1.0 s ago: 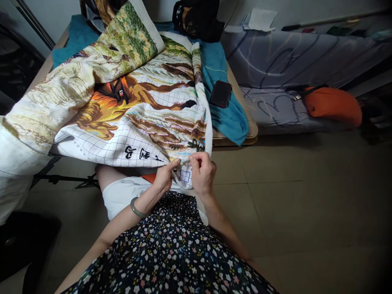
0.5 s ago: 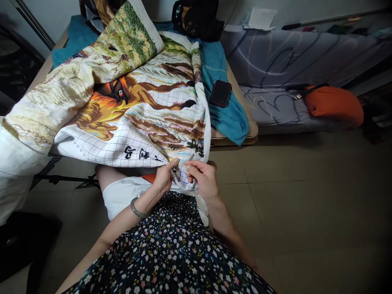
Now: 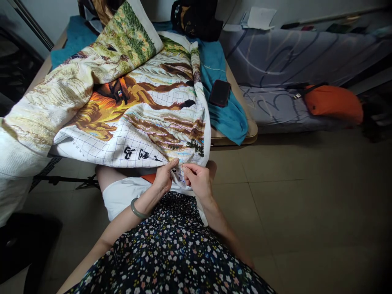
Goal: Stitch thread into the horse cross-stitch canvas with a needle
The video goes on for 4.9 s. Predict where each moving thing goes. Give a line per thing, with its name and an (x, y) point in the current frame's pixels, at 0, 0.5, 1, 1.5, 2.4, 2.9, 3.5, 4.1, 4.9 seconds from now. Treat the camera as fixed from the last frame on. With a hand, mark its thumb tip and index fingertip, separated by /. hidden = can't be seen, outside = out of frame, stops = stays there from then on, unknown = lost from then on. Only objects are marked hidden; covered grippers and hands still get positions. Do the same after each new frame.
threaded sewing needle: (183, 166) (179, 167) (179, 167) (179, 166) (179, 166) (177, 167) (178, 165) (183, 159) (198, 154)
right hand: (183, 166)/(179, 167) (180, 166)/(180, 168) (181, 167)/(179, 170) (181, 167)/(179, 168) (180, 166)/(179, 166) (179, 167)/(178, 169) (179, 163)/(181, 165) (185, 158)/(184, 160) (199, 153)/(200, 154)

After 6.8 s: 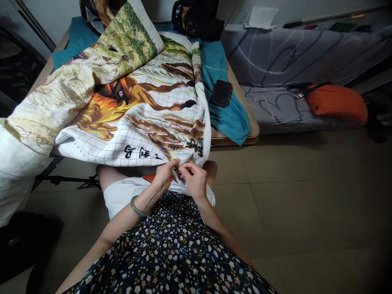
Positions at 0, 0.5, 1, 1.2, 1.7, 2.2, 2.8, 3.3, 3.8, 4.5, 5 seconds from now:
threaded sewing needle: (179, 167) (180, 161) (197, 154) (195, 155) (182, 165) (182, 165) (181, 164) (178, 167) (179, 167) (182, 164) (192, 158)
right hand: (180, 167)/(180, 169) (182, 161)/(181, 161) (198, 151)/(199, 153) (196, 156)/(195, 157) (183, 166)/(181, 169) (184, 166)/(181, 168) (181, 163)/(178, 169) (178, 168)/(178, 168) (180, 167)/(177, 168) (181, 164)/(183, 159) (193, 156)/(194, 161)

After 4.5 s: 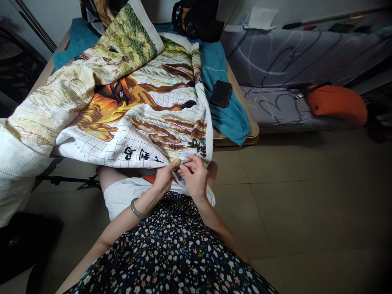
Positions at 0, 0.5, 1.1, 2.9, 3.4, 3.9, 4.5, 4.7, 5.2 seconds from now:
threaded sewing needle: (182, 164) (192, 159) (184, 166) hidden hidden hidden (179, 147) (182, 149) (177, 158)
left hand: (181, 160)/(176, 160) (181, 161)/(176, 159) (181, 163)/(175, 159) (179, 166)/(169, 155) (176, 176)/(173, 169) (181, 181)/(176, 159) (177, 159)/(179, 157) (177, 156)/(177, 158) (173, 154)/(176, 151)
right hand: (181, 164)/(184, 159) (193, 157)/(194, 161) (186, 166)/(183, 165) unknown

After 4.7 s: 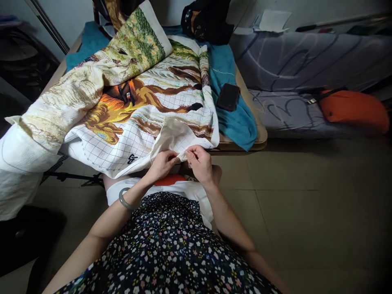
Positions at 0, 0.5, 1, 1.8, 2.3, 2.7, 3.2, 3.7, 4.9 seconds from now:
threaded sewing needle: (186, 152) (181, 161) (179, 161) stops
left hand: (181, 159)/(181, 161) (177, 157)/(180, 154) (177, 160)/(182, 152) (178, 159)/(180, 153) (178, 157)/(179, 152) stops
right hand: (186, 151)/(186, 153) (183, 160)/(182, 162) (181, 162)/(178, 161) (180, 161)/(178, 162) stops

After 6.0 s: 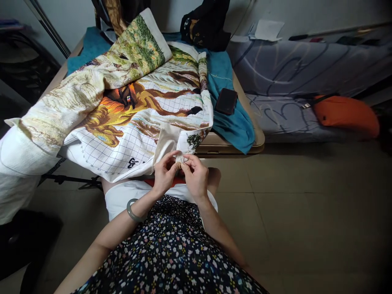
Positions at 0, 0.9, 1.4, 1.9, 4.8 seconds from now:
horse cross-stitch canvas: (141, 111) (140, 111) (142, 109) (140, 109) (136, 120)
threaded sewing needle: (181, 163) (200, 140) hidden hidden hidden
left hand: (180, 162)/(178, 151) (187, 162)/(188, 162) (188, 170)/(192, 172) (181, 164)/(182, 166) (94, 68)/(84, 63)
right hand: (183, 163)/(181, 157) (206, 133)/(203, 140) unknown

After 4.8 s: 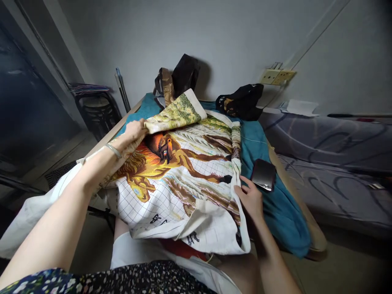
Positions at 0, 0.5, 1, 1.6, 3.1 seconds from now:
horse cross-stitch canvas: (168, 176) (167, 171) (172, 176) (172, 169) (189, 161)
black patterned cloth bag: (241, 103) (241, 103) (241, 103) (241, 103) (256, 140)
right hand: (235, 185)/(238, 176) (235, 184)/(239, 175) (235, 183)/(239, 174) (254, 116)/(268, 104) (267, 123)/(266, 121)

